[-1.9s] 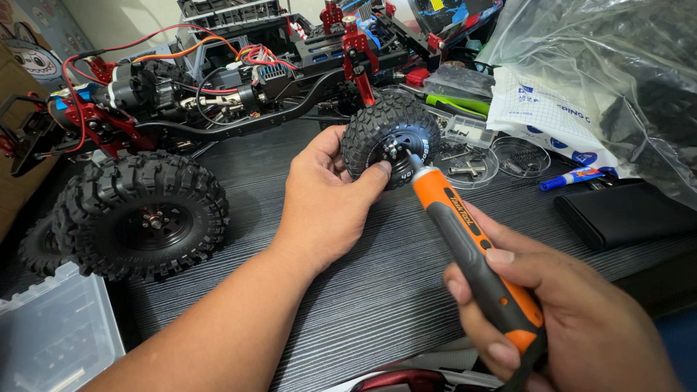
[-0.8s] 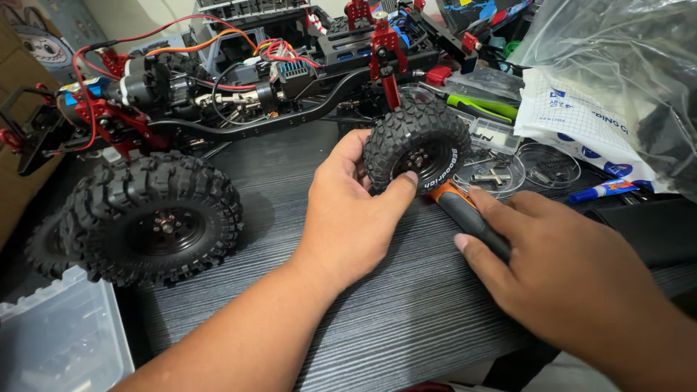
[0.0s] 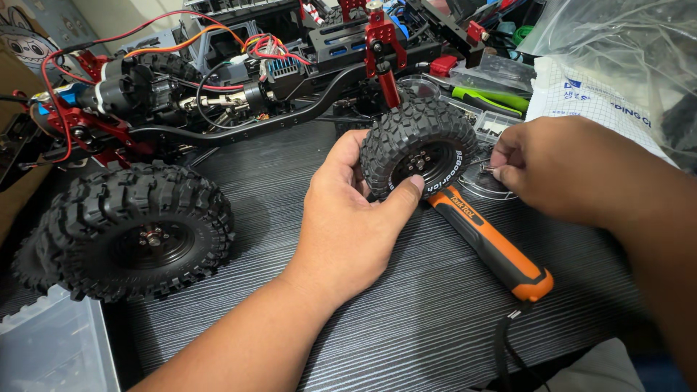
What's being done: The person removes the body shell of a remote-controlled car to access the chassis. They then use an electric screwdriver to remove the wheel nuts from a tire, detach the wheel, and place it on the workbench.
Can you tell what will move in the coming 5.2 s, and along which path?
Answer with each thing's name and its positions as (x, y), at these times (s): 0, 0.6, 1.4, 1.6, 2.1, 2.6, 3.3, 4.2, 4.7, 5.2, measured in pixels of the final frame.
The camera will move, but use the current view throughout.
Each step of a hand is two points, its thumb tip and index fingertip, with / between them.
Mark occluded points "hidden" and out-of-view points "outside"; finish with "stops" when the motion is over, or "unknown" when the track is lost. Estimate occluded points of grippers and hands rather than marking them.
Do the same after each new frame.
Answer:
small silver cross wrench: (490, 169) (494, 156) (436, 201) (434, 188) (428, 189) (421, 185) hidden (433, 188) (424, 184) (430, 187)
right hand: (501, 176)/(509, 171) (513, 152)/(521, 146) (458, 214)/(432, 219) (453, 196)/(429, 210) (443, 180)/(426, 202) (438, 179)/(430, 209) (418, 178)/(427, 220) (451, 190)/(428, 215) (440, 198)/(431, 224) (440, 196)/(438, 217)

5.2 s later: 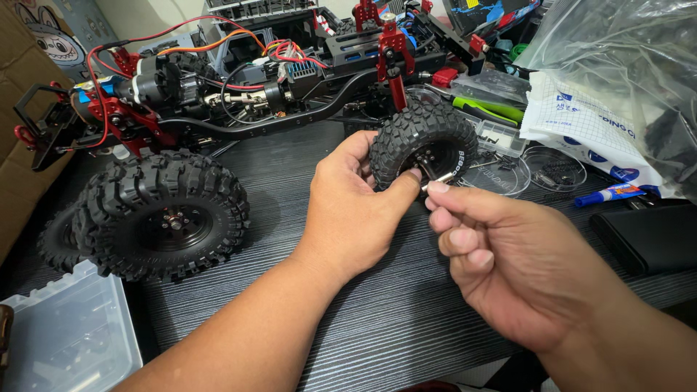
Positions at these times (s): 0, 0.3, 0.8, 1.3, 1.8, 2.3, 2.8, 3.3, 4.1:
left hand: (419, 173)/(411, 145) (419, 173)/(411, 145) (419, 172)/(412, 145) (420, 172)/(411, 143) (420, 173)/(412, 146) (419, 175)/(411, 151) (420, 176)/(411, 149) (421, 177)/(413, 151) (424, 184)/(413, 163)
right hand: (446, 190)/(444, 209) (460, 190)/(431, 206) (457, 181)/(434, 202) (449, 189)/(446, 206) (456, 187)/(440, 200) (443, 184)/(433, 210) (451, 186)/(447, 202) (455, 191)/(446, 201) (455, 194)/(445, 215)

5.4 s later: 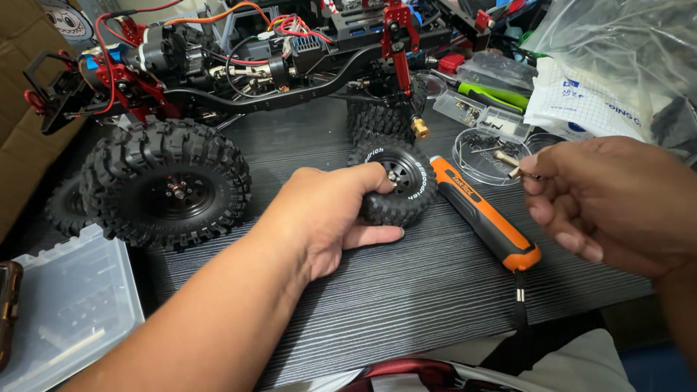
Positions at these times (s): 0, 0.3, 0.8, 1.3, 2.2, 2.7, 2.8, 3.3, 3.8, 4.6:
orange and grey electric screwdriver: (482, 212) (482, 212) (482, 212) (482, 212) (482, 212) (482, 212) (482, 212) (475, 211) (569, 165) (385, 174)
small wheel with white-lettered tire: (394, 181) (390, 182) (344, 179) (340, 183) (344, 186) (349, 186) (350, 187) (347, 186) (359, 204) (362, 211)
small silver cross wrench: (516, 167) (502, 168) (427, 215) (402, 210) (413, 219) stops
left hand: (387, 180)/(392, 187) (380, 175)/(389, 181) (338, 177)/(350, 189) (335, 180)/(349, 189) (339, 185)/(350, 192) (342, 181)/(347, 190) (343, 180)/(344, 189) (350, 188)/(341, 168) (347, 187)/(358, 201) (355, 186)/(366, 201)
right hand: (534, 166)/(538, 193) (518, 168)/(525, 197) (426, 228)/(459, 235) (399, 226)/(403, 202) (432, 179)/(443, 179) (491, 159)/(500, 167) (498, 155)/(513, 156) (471, 237)/(493, 212) (586, 159)/(602, 127) (368, 217)/(367, 183)

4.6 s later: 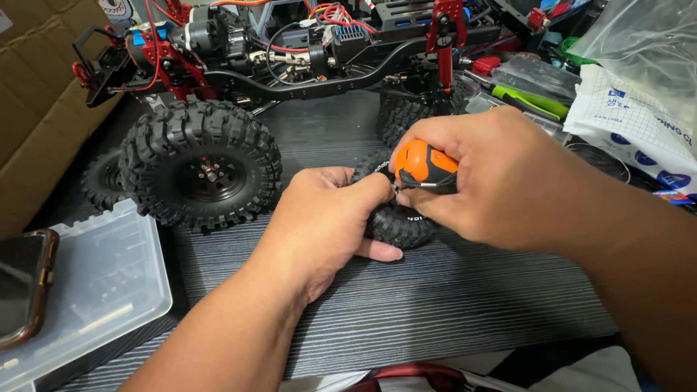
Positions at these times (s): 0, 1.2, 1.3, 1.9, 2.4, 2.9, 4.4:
orange and grey electric screwdriver: (423, 168) (541, 115) (591, 98) (575, 110) (591, 112) (449, 103) (475, 90)
small wheel with white-lettered tire: (394, 205) (401, 200) (400, 199) (403, 200) (406, 216) (411, 221) (411, 221)
small silver screw: hidden (476, 164) (517, 144) hidden hidden hidden hidden
left hand: (390, 178)/(398, 195) (390, 183)/(398, 200) (394, 176)/(397, 198) (390, 179)/(381, 177) (379, 177)/(367, 155) (437, 162)/(437, 159) (455, 241)/(402, 130)
right hand: (402, 210)/(403, 175) (481, 150)/(498, 129) (525, 128)/(550, 109) (550, 134)/(571, 104) (663, 31)/(610, 54) (522, 27)/(481, 46) (503, 63)/(480, 36)

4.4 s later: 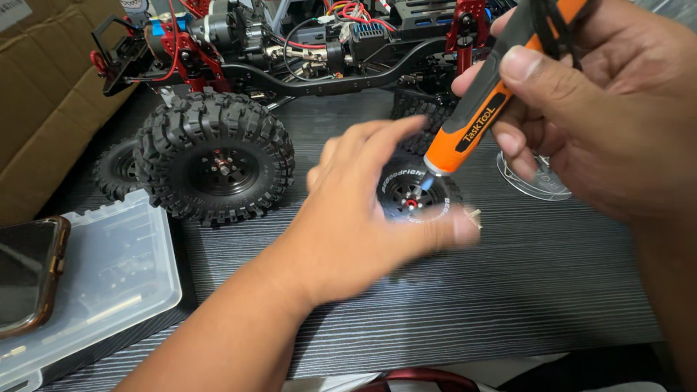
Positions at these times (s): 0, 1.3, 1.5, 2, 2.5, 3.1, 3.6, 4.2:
orange and grey electric screwdriver: (501, 78) (457, 91) (458, 94) (463, 100) (465, 96) (469, 95) (464, 98) (455, 105)
left hand: (468, 237)/(418, 120) (447, 254)/(400, 153) (449, 253)/(402, 156) (448, 256)/(404, 162) (448, 257)/(402, 161) (449, 258)/(405, 166) (448, 256)/(405, 164) (449, 255)/(409, 171)
right hand: (529, 53)/(506, 24) (448, 82)/(451, 43) (453, 81)/(454, 44) (465, 82)/(464, 64) (461, 81)/(462, 63) (478, 64)/(478, 49) (472, 67)/(471, 56) (456, 79)/(457, 58)

